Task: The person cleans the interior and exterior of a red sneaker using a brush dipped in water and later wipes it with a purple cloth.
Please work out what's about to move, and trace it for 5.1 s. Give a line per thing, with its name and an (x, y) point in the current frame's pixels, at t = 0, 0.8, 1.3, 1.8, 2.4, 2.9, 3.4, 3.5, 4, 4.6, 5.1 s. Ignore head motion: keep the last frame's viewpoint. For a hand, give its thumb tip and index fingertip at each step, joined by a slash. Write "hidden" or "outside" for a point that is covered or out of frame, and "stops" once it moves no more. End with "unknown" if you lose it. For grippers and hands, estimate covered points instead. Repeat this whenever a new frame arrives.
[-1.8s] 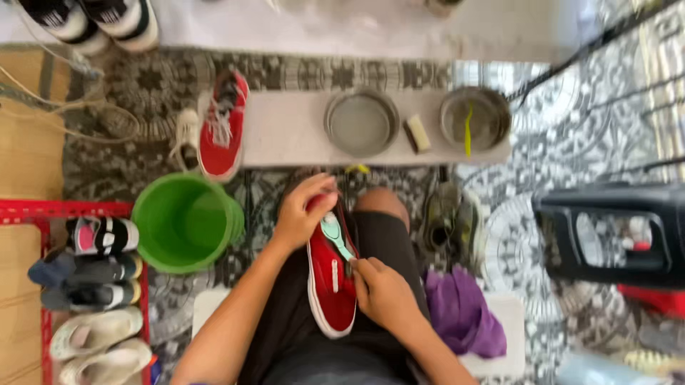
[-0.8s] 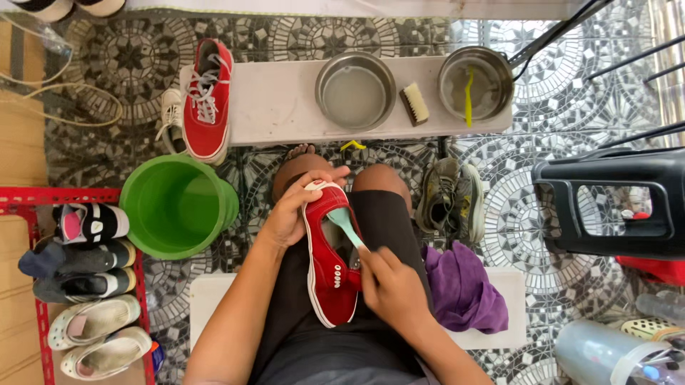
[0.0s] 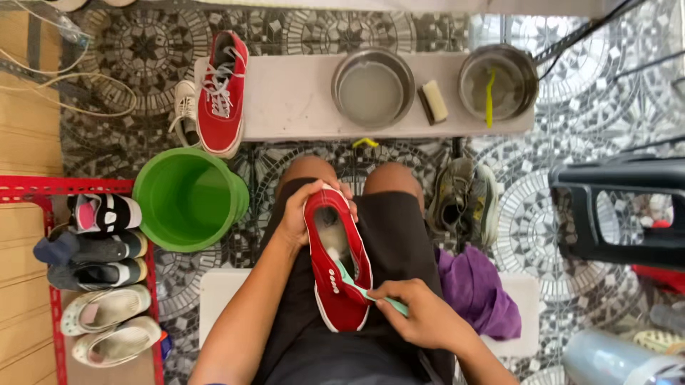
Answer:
mint green long-handled brush: (361, 289) (352, 236) (356, 244) (357, 264) (361, 259) (364, 255) (368, 261) (363, 243) (367, 260) (367, 248) (370, 252)
left hand: (322, 183)/(337, 192) (340, 178)/(355, 191) (346, 181)/(357, 190) (346, 180)/(358, 190) (348, 180)/(360, 189) (351, 181)/(362, 191) stops
right hand: (377, 301)/(366, 300) (367, 260)/(359, 246) (371, 269)/(364, 255) (375, 288)/(366, 280) (375, 286)/(367, 275) (376, 276)/(379, 281) (381, 286)/(375, 279) (375, 268)/(368, 256) (377, 279)/(376, 282) (374, 266)/(369, 261) (382, 270)/(373, 268)

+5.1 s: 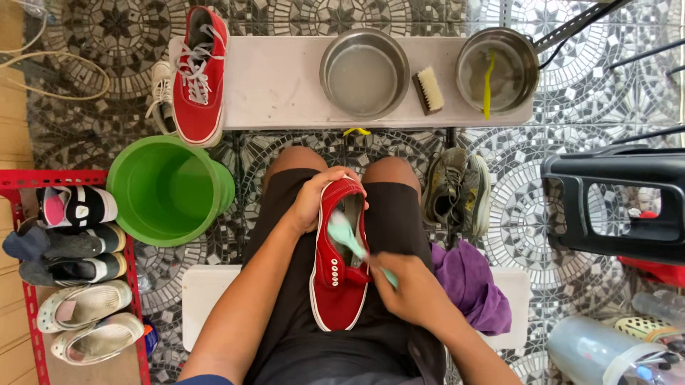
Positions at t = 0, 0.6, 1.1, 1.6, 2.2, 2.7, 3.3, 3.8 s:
mint green long-handled brush: (360, 250) (356, 234) (362, 227) (362, 237) (355, 229) (354, 240) stops
right hand: (372, 269)/(363, 267) (362, 251)/(363, 259) (370, 254)/(362, 243) (367, 258)/(374, 271) (364, 248)/(354, 236) (366, 262)/(356, 249) (367, 258)/(355, 245) (361, 258)/(360, 236)

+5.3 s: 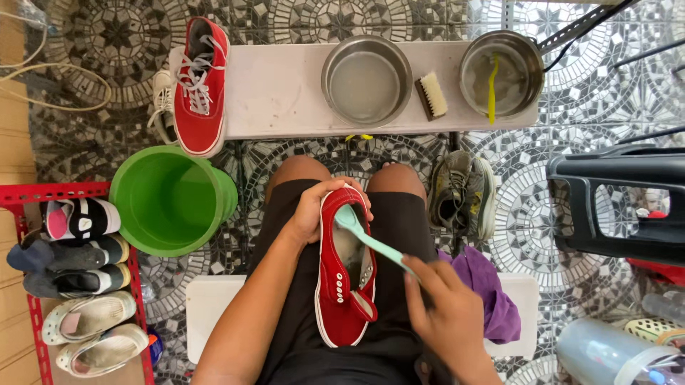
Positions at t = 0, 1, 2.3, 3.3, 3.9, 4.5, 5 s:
mint green long-handled brush: (372, 242) (373, 274) (376, 238) (365, 249) (360, 262) (369, 255) (370, 279)
right hand: (409, 277)/(405, 258) (396, 320)/(392, 304) (392, 273)/(388, 257) (375, 279)/(378, 249) (358, 345)/(362, 335) (394, 305)/(387, 264) (394, 312)/(384, 288)

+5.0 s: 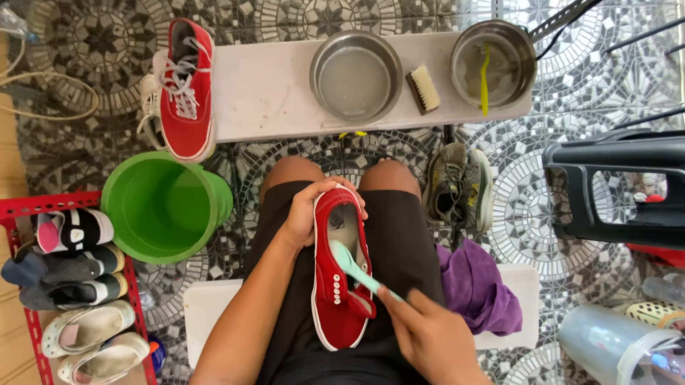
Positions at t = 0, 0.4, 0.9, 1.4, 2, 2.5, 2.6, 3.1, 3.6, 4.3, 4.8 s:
mint green long-handled brush: (366, 279) (363, 276) (361, 270) (362, 261) (370, 279) (367, 271) (371, 278) (368, 278) (367, 258) (375, 274) (375, 266)
right hand: (392, 311)/(381, 287) (386, 310)/(372, 287) (383, 303)/(373, 283) (380, 301)/(375, 279) (390, 319)/(383, 294) (388, 311)/(379, 284) (394, 316)/(384, 294) (392, 314)/(380, 294) (388, 296)/(378, 272) (390, 321)/(385, 291) (391, 313)/(382, 282)

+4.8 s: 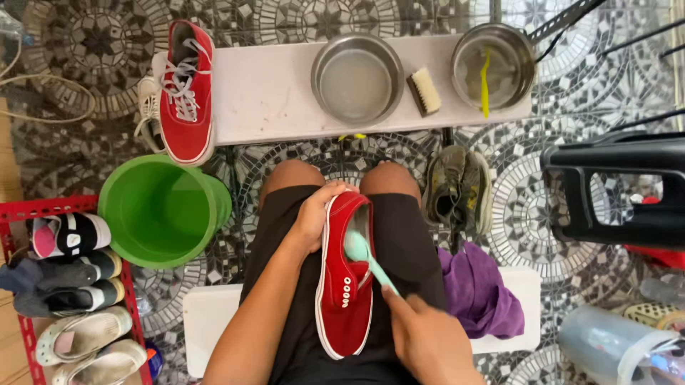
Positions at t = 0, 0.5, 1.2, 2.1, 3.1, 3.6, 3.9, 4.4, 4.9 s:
mint green long-handled brush: (377, 271) (371, 259) (371, 255) (375, 275) (369, 251) (371, 249) (372, 260) stops
right hand: (394, 318)/(384, 287) (383, 295)/(386, 300) (388, 289)/(382, 269) (395, 310)/(385, 290) (384, 285)/(376, 267) (386, 282)/(378, 263) (388, 295)/(381, 274) (387, 290)/(380, 268) (387, 289)/(381, 270)

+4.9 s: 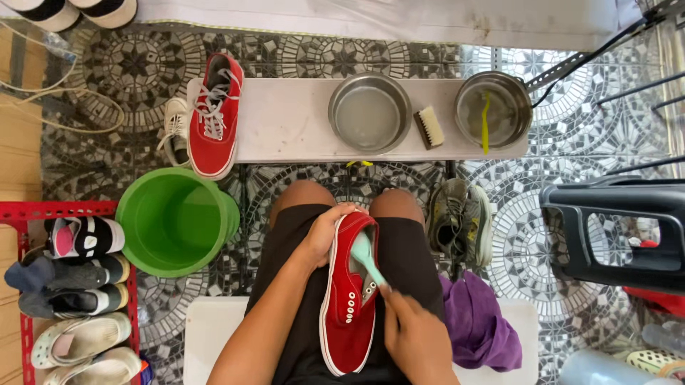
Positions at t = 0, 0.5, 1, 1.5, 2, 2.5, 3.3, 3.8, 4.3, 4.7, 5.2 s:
mint green long-handled brush: (376, 274) (375, 270) (376, 270) (374, 274) (374, 274) (375, 283) (374, 284) (373, 283) (375, 288) (373, 265) (373, 263)
right hand: (388, 307)/(383, 288) (384, 303)/(380, 283) (388, 303)/(383, 286) (386, 311)/(382, 288) (388, 313)/(383, 287) (390, 325)/(384, 299) (390, 329)/(385, 302) (390, 327)/(384, 300) (391, 331)/(385, 303) (383, 301)/(379, 276) (382, 295)/(380, 279)

